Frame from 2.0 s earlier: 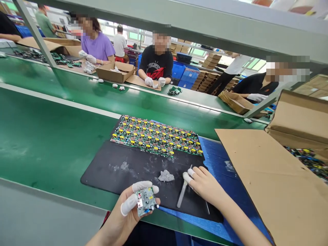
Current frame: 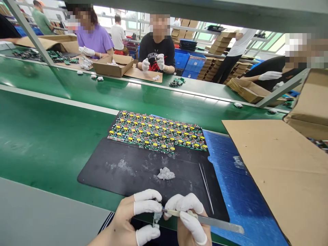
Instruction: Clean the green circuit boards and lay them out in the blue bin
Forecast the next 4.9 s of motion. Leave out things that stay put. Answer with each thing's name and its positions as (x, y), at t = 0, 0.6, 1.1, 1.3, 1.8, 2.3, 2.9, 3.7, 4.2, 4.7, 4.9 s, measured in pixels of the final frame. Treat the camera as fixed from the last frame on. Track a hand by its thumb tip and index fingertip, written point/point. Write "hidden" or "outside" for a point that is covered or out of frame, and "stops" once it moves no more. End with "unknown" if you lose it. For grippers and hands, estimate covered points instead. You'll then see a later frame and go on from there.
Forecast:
small green circuit board with grey putty: (157, 216) (157, 212) (155, 211) (155, 212) (156, 207) (155, 198) stops
flat metal scraper tool with taped grip: (204, 220) (192, 208) (203, 218) (201, 221) (202, 219) (188, 202) (189, 203) (187, 201) (187, 201) (190, 206) (190, 209)
left hand: (159, 230)/(163, 208) (157, 228)/(155, 202) (154, 224)/(151, 197) (156, 229)/(152, 201) (156, 219)/(156, 194) (154, 205)/(157, 196) (153, 208)/(153, 182) (153, 206)/(153, 181) (153, 205)/(153, 181) (151, 208)/(153, 184) (151, 207)/(151, 181)
right hand: (183, 210)/(182, 214) (177, 203)/(177, 210) (183, 205)/(181, 210) (181, 206)/(180, 210) (180, 202)/(179, 206) (174, 192)/(173, 196) (173, 191)/(172, 195) (173, 191)/(173, 194) (174, 190)/(173, 193) (173, 192)/(172, 193) (175, 194)/(174, 196)

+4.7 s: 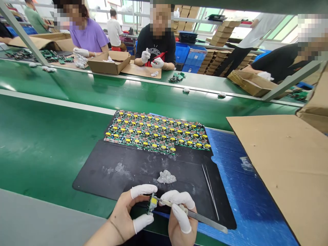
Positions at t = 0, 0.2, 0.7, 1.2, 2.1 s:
flat metal scraper tool with taped grip: (192, 215) (192, 218) (190, 222) (192, 223) (197, 217)
right hand: (174, 200)/(173, 200) (175, 203)/(174, 205) (177, 207)/(175, 206) (176, 207)/(173, 208) (183, 197)/(180, 198)

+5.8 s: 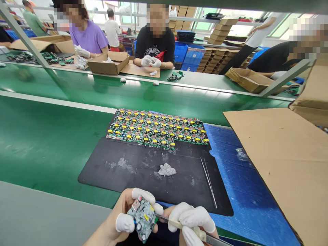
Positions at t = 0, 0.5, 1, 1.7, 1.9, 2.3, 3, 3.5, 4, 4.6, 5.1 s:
small green circuit board with grey putty: (143, 218) (144, 219) (146, 221) (149, 222) (149, 220) (150, 216) (144, 193) (147, 209) (147, 221) (149, 225) (149, 219)
flat metal scraper tool with taped grip: hidden hidden hidden (188, 213) (186, 210) (178, 211) (174, 211) (210, 228) (194, 214) (181, 211) (174, 207)
left hand: (132, 227)/(148, 198) (133, 220)/(153, 200) (133, 226)/(154, 202) (139, 218)/(159, 207) (140, 216)/(160, 207) (139, 207)/(159, 204) (135, 188)/(145, 178) (138, 213)/(150, 191) (140, 231)/(154, 203) (142, 228)/(161, 217) (142, 218)/(159, 207)

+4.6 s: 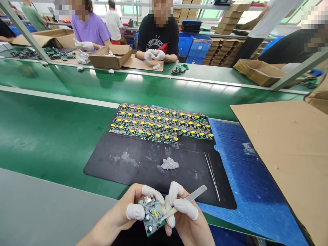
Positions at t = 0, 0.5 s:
flat metal scraper tool with taped grip: (184, 202) (177, 199)
left hand: (146, 217)/(164, 207) (146, 208)/(163, 198)

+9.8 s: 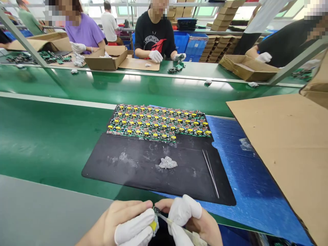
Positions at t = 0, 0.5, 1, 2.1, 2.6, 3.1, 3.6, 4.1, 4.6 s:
small green circuit board with grey putty: (153, 223) (143, 206) (155, 169) (154, 166) (154, 167) stops
flat metal scraper tool with taped grip: hidden (197, 223) (206, 174) (167, 191) (166, 192) (164, 190) (170, 191) (181, 194) (183, 194)
left hand: outside/(150, 204) (143, 225)/(141, 189) (158, 168)/(159, 162) (157, 170)/(155, 153) (156, 171)/(156, 155) (156, 170)/(156, 156) (155, 171)/(156, 156) (151, 169)/(160, 160) (151, 169)/(162, 160)

